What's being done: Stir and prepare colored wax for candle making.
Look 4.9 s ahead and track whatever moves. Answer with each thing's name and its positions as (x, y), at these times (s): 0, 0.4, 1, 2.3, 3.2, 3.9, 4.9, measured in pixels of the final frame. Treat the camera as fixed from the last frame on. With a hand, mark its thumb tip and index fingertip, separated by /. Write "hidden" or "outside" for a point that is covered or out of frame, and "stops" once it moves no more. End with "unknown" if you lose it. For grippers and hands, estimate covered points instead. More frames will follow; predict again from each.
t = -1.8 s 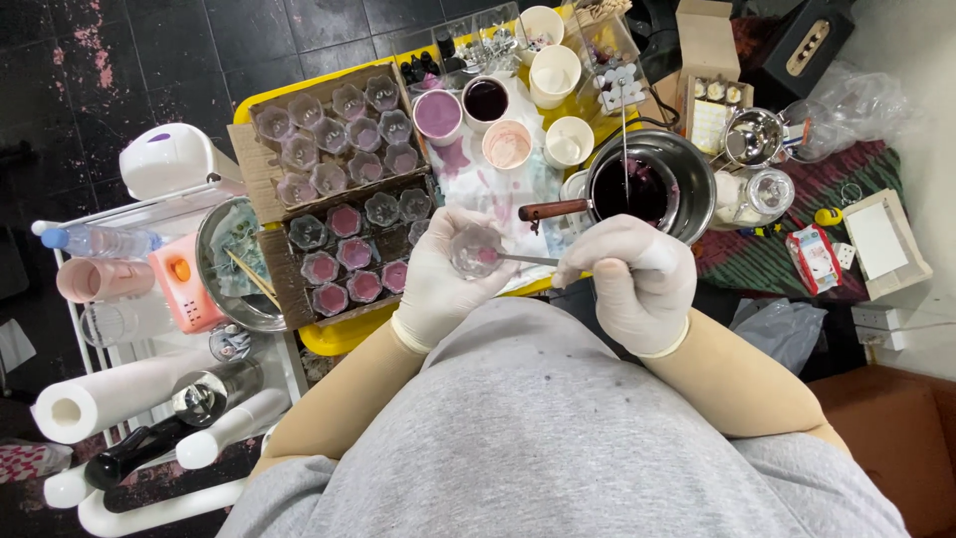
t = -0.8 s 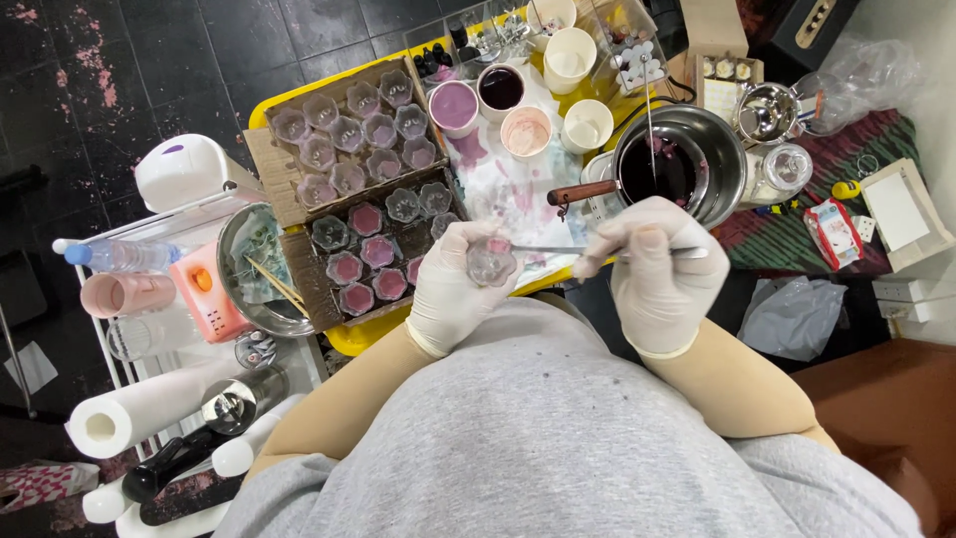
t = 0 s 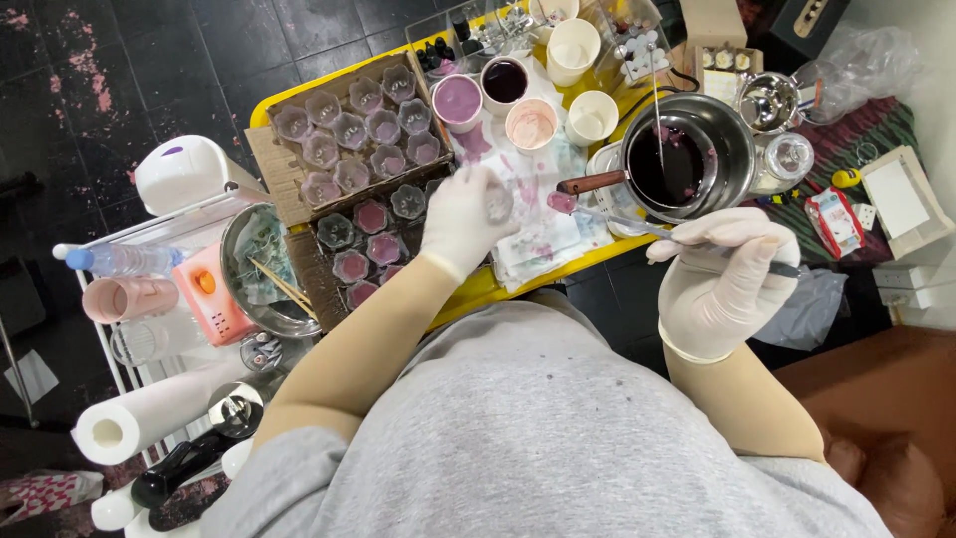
metal spatula with pink wax on its tip: (672, 236) (675, 241) (662, 225) (702, 242) (704, 246) (719, 246) (759, 258)
clear faceted candle cup: (494, 203) (512, 185) (501, 193) stops
clear faceted candle cup: (408, 202) (408, 202) (404, 208) (508, 228) stops
clear faceted candle cup: (436, 191) (436, 191) (436, 191) (436, 191) (436, 191) (435, 192) (546, 217)
clear faceted candle cup: (451, 229) (451, 229) (451, 229) (451, 229) (451, 229) (446, 230) (557, 246)
left hand: (516, 228)/(495, 187) (518, 203)/(505, 164) (421, 228)/(389, 201) (495, 242)/(464, 201) (443, 224)/(435, 213) (442, 220)/(431, 214) (556, 241)/(557, 214)
right hand: (776, 251)/(722, 240) (767, 254)/(719, 250) (754, 226)/(705, 228) (799, 250)/(748, 250) (800, 256)/(749, 253) (816, 260)/(765, 254) (863, 278)/(810, 269)

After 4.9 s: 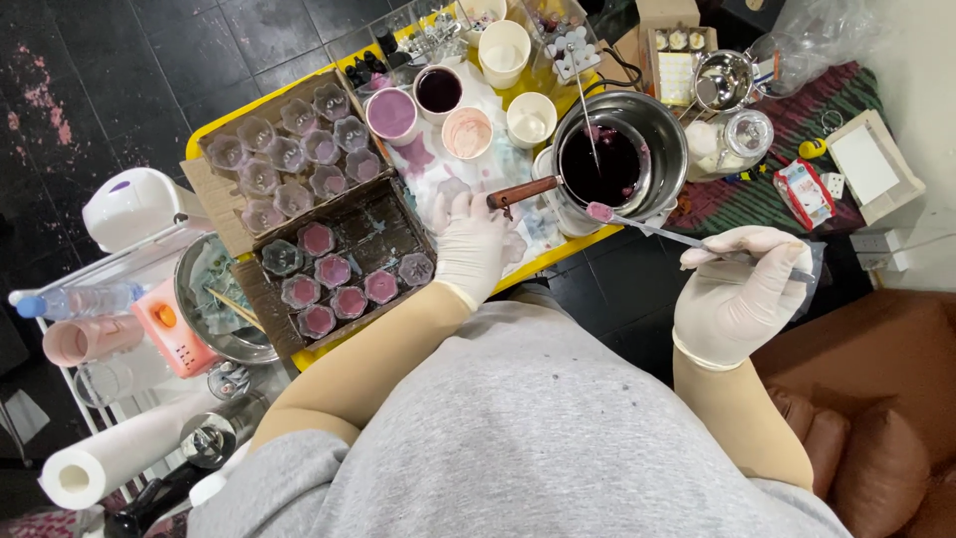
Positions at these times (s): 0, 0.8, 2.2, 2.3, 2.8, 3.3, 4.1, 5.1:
metal spatula with pink wax on its tip: (699, 244) (556, 256) (597, 261) (598, 262) (479, 275) (399, 191) (393, 194) (398, 206)
clear faceted candle cup: (485, 221) (456, 236) (456, 236) (456, 236) (456, 236) hidden hidden hidden
clear faceted candle cup: (509, 247) (487, 257) (487, 257) (487, 257) hidden hidden hidden hidden
clear faceted candle cup: (415, 269) (420, 263) (402, 193) (405, 194) (400, 178) stops
left hand: (512, 241)/(510, 213) (427, 279)/(418, 248) (418, 206)/(399, 166) (420, 201)/(403, 172) (372, 225)/(349, 191) (330, 289)/(309, 271) (340, 286)/(317, 266) (346, 283)/(314, 258)
right hand: (798, 256)/(748, 251) (630, 271)/(597, 262) (675, 266)/(634, 267) (676, 267)/(636, 268) (497, 282)/(489, 280) (392, 193)/(386, 183) (394, 212)/(390, 202) (401, 223)/(400, 212)

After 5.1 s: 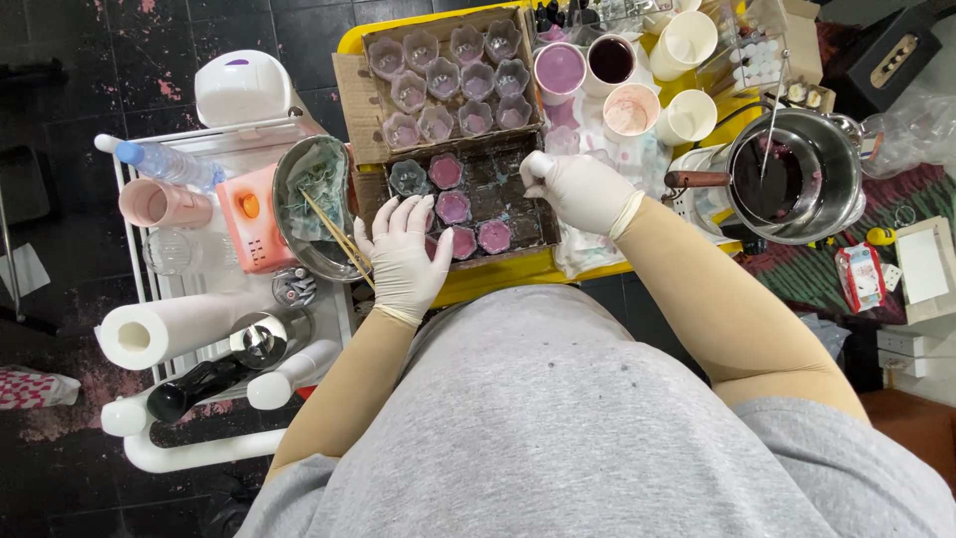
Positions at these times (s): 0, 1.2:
metal spatula with pink wax on its tip: (535, 176) (532, 153)
right hand: (530, 194)/(536, 183) (522, 170)/(528, 158)

